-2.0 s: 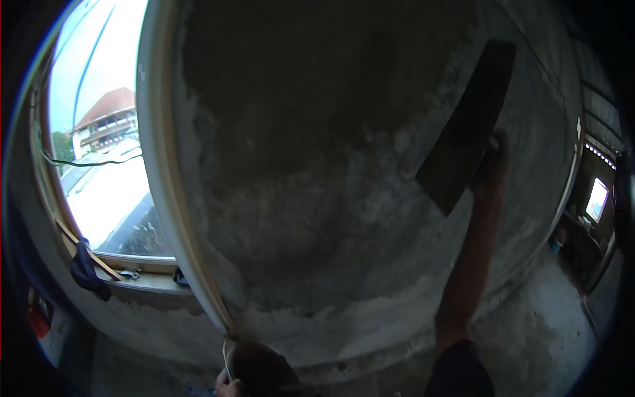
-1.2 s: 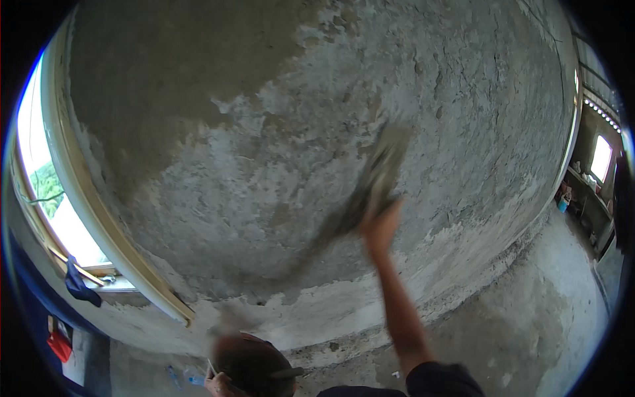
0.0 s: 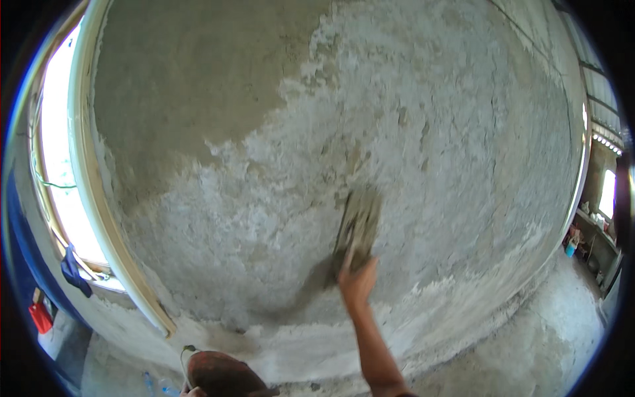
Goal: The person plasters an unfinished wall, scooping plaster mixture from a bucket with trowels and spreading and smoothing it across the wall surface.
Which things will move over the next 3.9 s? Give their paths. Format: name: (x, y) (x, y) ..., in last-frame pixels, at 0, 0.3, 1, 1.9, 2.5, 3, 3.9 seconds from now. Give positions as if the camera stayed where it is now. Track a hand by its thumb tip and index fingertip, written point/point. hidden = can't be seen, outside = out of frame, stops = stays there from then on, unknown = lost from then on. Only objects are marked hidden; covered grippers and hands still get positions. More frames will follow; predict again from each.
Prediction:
rectangular plastering trowel: (356, 233) (403, 103) (360, 288) (135, 108) (125, 93) (138, 63) (139, 74)
reddish plaster bucket: (226, 377) (227, 382) (224, 378) (192, 348) (203, 350) (211, 356) (215, 356)
left hand: (200, 391)/(194, 376) (197, 391)/(192, 376) (200, 383)/(197, 368) (180, 363)/(183, 353) (191, 368)/(194, 360) (202, 370)/(205, 365) (200, 368)/(201, 372)
right hand: (349, 240)/(372, 235) (403, 109)/(421, 112) (371, 312)/(378, 300) (136, 126)/(145, 107) (121, 97)/(130, 74) (126, 56)/(144, 33) (132, 82)/(147, 61)

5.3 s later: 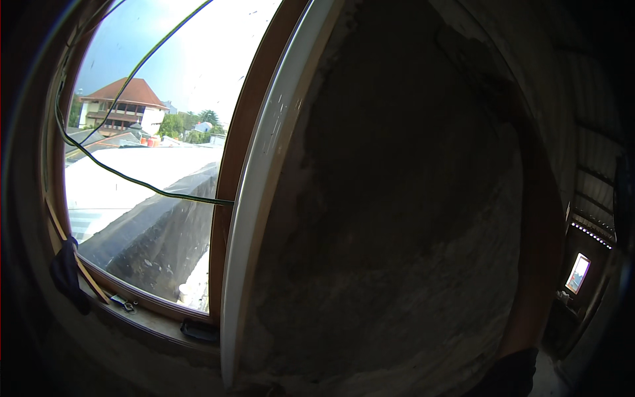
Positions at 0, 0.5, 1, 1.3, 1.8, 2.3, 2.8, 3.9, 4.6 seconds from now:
rectangular plastering trowel: (478, 79) (488, 72) (486, 65) (455, 44) (481, 75) (489, 83) (443, 71) outside hidden
right hand: (479, 82)/(485, 73) (489, 72)/(494, 64) (489, 68)/(490, 59) (467, 52)/(468, 40) (487, 80)/(490, 70) (490, 84)/(492, 78) (440, 55)/(451, 57) outside outside

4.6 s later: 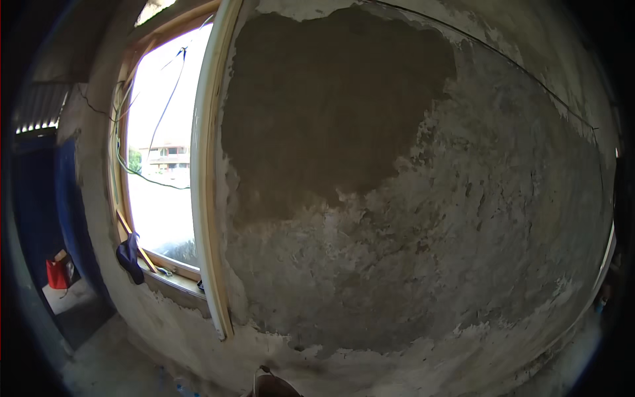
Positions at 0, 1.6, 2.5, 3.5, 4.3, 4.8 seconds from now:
rectangular plastering trowel: hidden (328, 33) (384, 35) (375, 28) (412, 56) (402, 51)
reddish plaster bucket: (276, 386) hidden (245, 359) (238, 353) (231, 347) (232, 359)
right hand: outside (358, 27)/(372, 21) (385, 28)/(399, 25) (379, 16)/(394, 17) (405, 48)/(421, 53) (395, 40)/(411, 42)

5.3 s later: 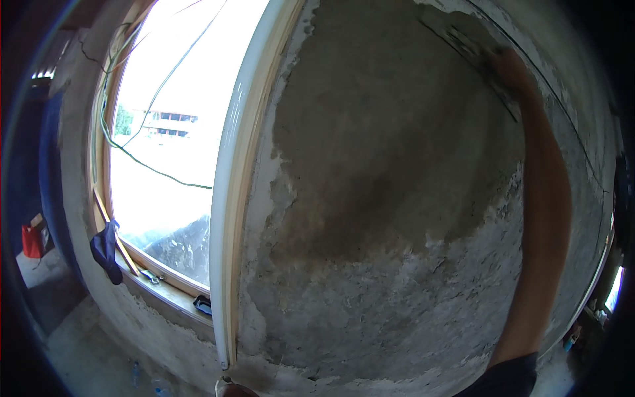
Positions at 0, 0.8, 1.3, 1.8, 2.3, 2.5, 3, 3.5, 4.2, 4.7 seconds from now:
rectangular plastering trowel: (473, 60) (495, 82) (433, 68) (410, 111) (364, 369) (454, 276) (475, 69) (344, 392) outside outside
reddish plaster bucket: (238, 391) outside outside outside outside outside outside outside outside outside
right hand: (470, 44)/(479, 42) (492, 85)/(500, 84) (443, 68)/(459, 75) (430, 126)/(447, 130) (370, 364)/(378, 362) (476, 276)/(476, 274) (495, 69)/(500, 74) (358, 389)/(364, 388) outside outside

